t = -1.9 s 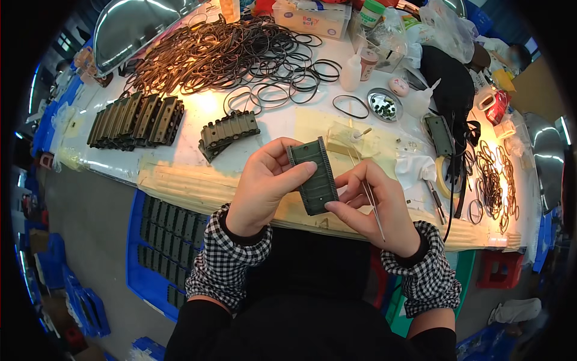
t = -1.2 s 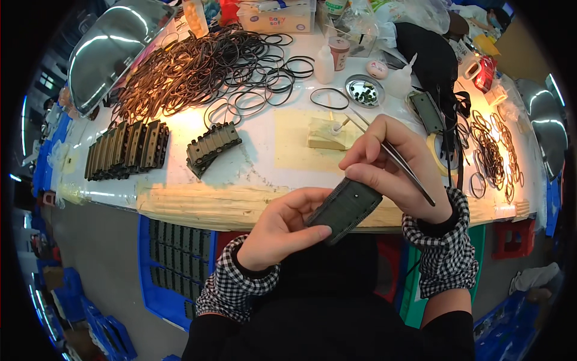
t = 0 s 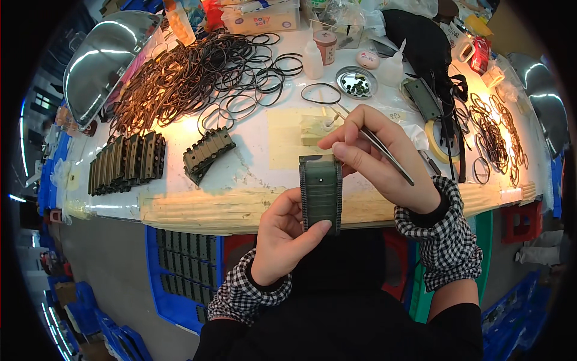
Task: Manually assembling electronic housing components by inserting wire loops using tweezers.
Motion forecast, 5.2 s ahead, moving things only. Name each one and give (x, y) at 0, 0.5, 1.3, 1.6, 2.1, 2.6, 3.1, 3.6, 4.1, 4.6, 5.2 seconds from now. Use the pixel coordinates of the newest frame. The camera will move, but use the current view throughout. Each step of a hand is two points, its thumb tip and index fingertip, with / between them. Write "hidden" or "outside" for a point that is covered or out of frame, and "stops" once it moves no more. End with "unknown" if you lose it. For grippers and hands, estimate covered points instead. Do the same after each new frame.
green toy tank chassis with fitted tracks: (321, 194) (316, 193) (146, 147) (149, 143) (150, 152) stops
green camouflage toy tank chassis: (209, 150) (209, 150) (209, 150) (209, 150) (200, 144) (229, 188) (249, 223) (289, 211) (324, 235) (274, 207) (271, 211)
metal tweezers: (376, 143) (373, 150) (372, 178) (371, 180) (389, 195) (521, 141) (510, 144) (488, 148) (409, 204) (417, 76) hidden
black rubber track loop: hidden hidden hidden hidden hidden hidden hidden (457, 126) (356, 187) (293, 179) (290, 186)
left hand: (325, 225)/(319, 192) (317, 219)/(314, 183) (151, 146)/(139, 147) (156, 144)/(144, 149) (205, 155)/(185, 127) (217, 193)/(217, 167) (232, 223)/(222, 199) (282, 218)/(278, 187) (326, 241)/(343, 215) (263, 205)/(281, 181) (255, 211)/(275, 185)
right hand: (338, 150)/(351, 145) (338, 153)/(346, 147) (338, 191)/(347, 182) (336, 192)/(346, 183) (373, 208)/(365, 198) (517, 129)/(517, 132) (487, 106)/(487, 101) (468, 120)/(468, 109) (376, 167)/(373, 156) (398, 74)/(408, 60) (387, 68)/(397, 63)

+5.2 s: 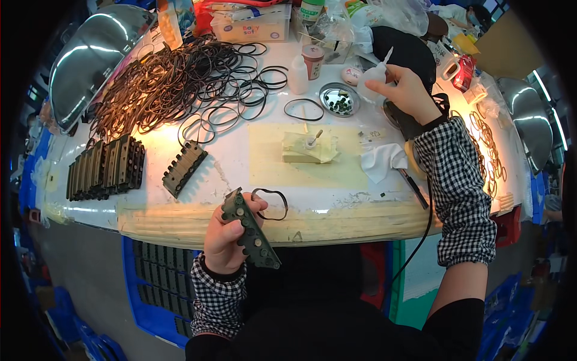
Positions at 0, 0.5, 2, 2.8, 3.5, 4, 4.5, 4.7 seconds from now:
green camouflage toy tank chassis: (251, 228) (251, 231) (252, 231) (250, 231) (267, 247) (270, 245) (276, 244) (293, 255)
metal tweezers: hidden hidden (402, 157) (372, 184) (338, 213) (364, 193) (389, 198) (373, 213)
black rubber track loop: (270, 204) (269, 206) (268, 207) (270, 209) (300, 231) (315, 221) (319, 197) (308, 193)
translucent glue bottle with long nozzle: (373, 82) (387, 98) (379, 138) (377, 79) stops
left hand: (235, 229)/(254, 202) (235, 230)/(255, 206) (236, 231)/(257, 207) (236, 232)/(256, 209) (244, 244)/(274, 225) (253, 239)/(281, 214) (267, 250)/(285, 219) (290, 264)/(309, 236)
right hand: (369, 85)/(380, 81) (379, 113)/(374, 91) (384, 146)/(375, 124) (374, 81)/(388, 74) (302, 223)/(294, 210) (319, 203)/(309, 202) (347, 195)/(307, 189) (331, 208)/(300, 186)

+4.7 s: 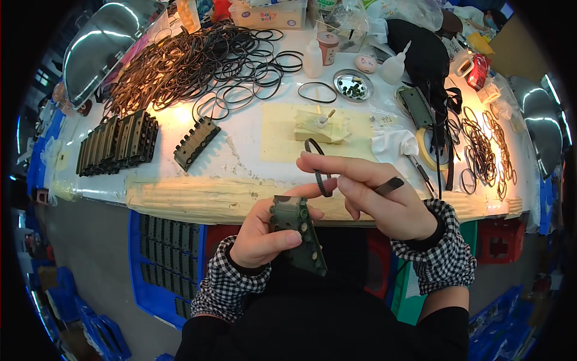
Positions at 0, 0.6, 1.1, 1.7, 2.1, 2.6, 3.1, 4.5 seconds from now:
green camouflage toy tank chassis: (298, 234) (285, 226) (301, 206) stops
metal tweezers: (381, 190) (391, 194) (373, 189) (371, 170) (368, 165) (366, 165) (360, 182) (356, 206)
black rubber track loop: (317, 167) (329, 192) (312, 207) (310, 196) (311, 200) (309, 200) (303, 193) (298, 193)
left hand: (294, 239)/(315, 213) (275, 227)/(296, 202) (301, 207)/(309, 178) (301, 204)/(309, 172) (305, 204)/(310, 167) (302, 204)/(307, 165) (302, 202)/(310, 168) (299, 199)/(298, 165)
right hand: (339, 181)/(309, 159) (344, 177)/(341, 169) (325, 190)/(324, 181) (323, 184)/(321, 181) (322, 182)/(322, 181) (321, 182)/(319, 181) (318, 186)/(319, 189) (316, 198)/(312, 185)

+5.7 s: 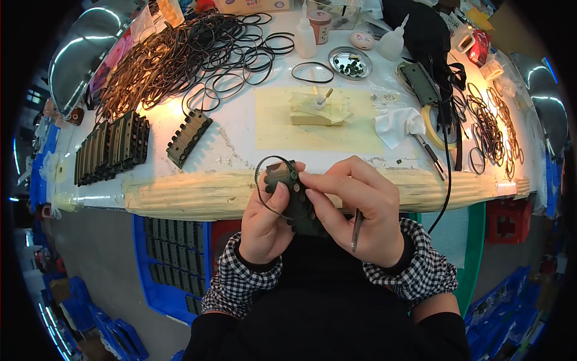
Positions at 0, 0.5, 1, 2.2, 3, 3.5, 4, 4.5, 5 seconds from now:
green camouflage toy tank chassis: (297, 199) (297, 200) (296, 204) (289, 187) (287, 187) (289, 189) (279, 191) (259, 192) (261, 192)
metal tweezers: (358, 224) (340, 241) (352, 247) (366, 202) (356, 201) (362, 201) (348, 206) (314, 247) (311, 250)
black rubber track loop: (278, 187) (288, 191) (282, 193) (317, 190) (318, 210) (314, 195) (300, 190) (275, 198) (275, 201)
left hand: (277, 188)/(294, 161) (285, 190)/(295, 162) (284, 193)/(305, 171) (304, 185)/(297, 166) (303, 193)/(302, 170) (303, 191)/(298, 169) (294, 197)/(295, 175) (263, 193)/(274, 180) (261, 194)/(276, 181)
right hand: (316, 194)/(308, 175) (322, 207)/(310, 178) (317, 209)/(314, 189) (319, 188)/(318, 197) (312, 195)/(322, 202) (313, 191)/(321, 195) (303, 200)/(317, 203) (282, 216)/(291, 208) (281, 215)/(290, 211)

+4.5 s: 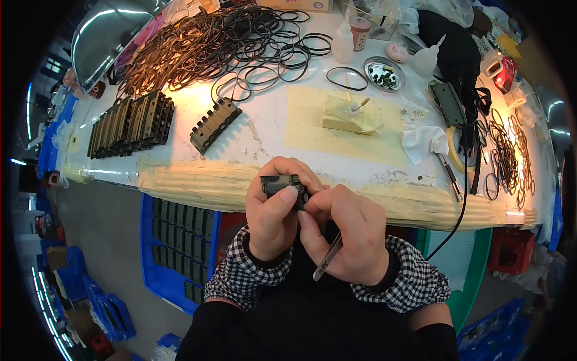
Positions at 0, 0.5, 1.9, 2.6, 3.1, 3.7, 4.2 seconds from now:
green camouflage toy tank chassis: (286, 190) (287, 190) (287, 190) (294, 182) (300, 173) (303, 172) (297, 171)
metal tweezers: (332, 251) (328, 254) (333, 261) (368, 248) (360, 237) (366, 247) (378, 233)
black rubber track loop: (300, 198) (300, 200) (286, 202) (296, 184) (310, 173) (313, 174) (302, 171)
left hand: (290, 191)/(301, 180) (288, 192)/(303, 182) (256, 170)/(276, 165) (263, 156)/(283, 152) (278, 143)/(298, 146) (281, 143)/(300, 144) (269, 140)/(288, 134)
right hand: (304, 216)/(315, 210) (303, 215)/(313, 213) (306, 244)/(309, 229) (334, 225)/(329, 211) (347, 215)/(340, 207) (346, 217)/(341, 208) (331, 216)/(335, 196)

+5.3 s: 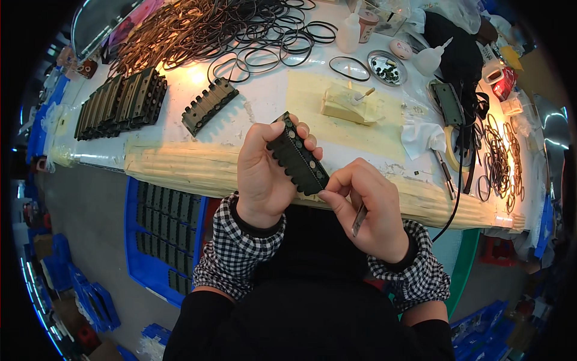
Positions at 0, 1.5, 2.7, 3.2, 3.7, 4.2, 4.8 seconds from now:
green camouflage toy tank chassis: (298, 155) (298, 168) (302, 184) (304, 180) stops
metal tweezers: (362, 212) (368, 238) (382, 215) (410, 209) (372, 197) (368, 198) (367, 197)
black rubber track loop: (306, 153) (303, 169) (323, 182) (310, 184) stops
left hand: (271, 122)/(292, 120) (270, 134)/(289, 137) (320, 193)/(319, 171) (282, 160)/(296, 159) stops
right hand: (324, 198)/(335, 191) (327, 210)/(340, 196) (333, 196)/(340, 188) (466, 215)/(367, 183) (333, 201)/(336, 167) (327, 203)/(330, 167) (326, 198)/(328, 167)

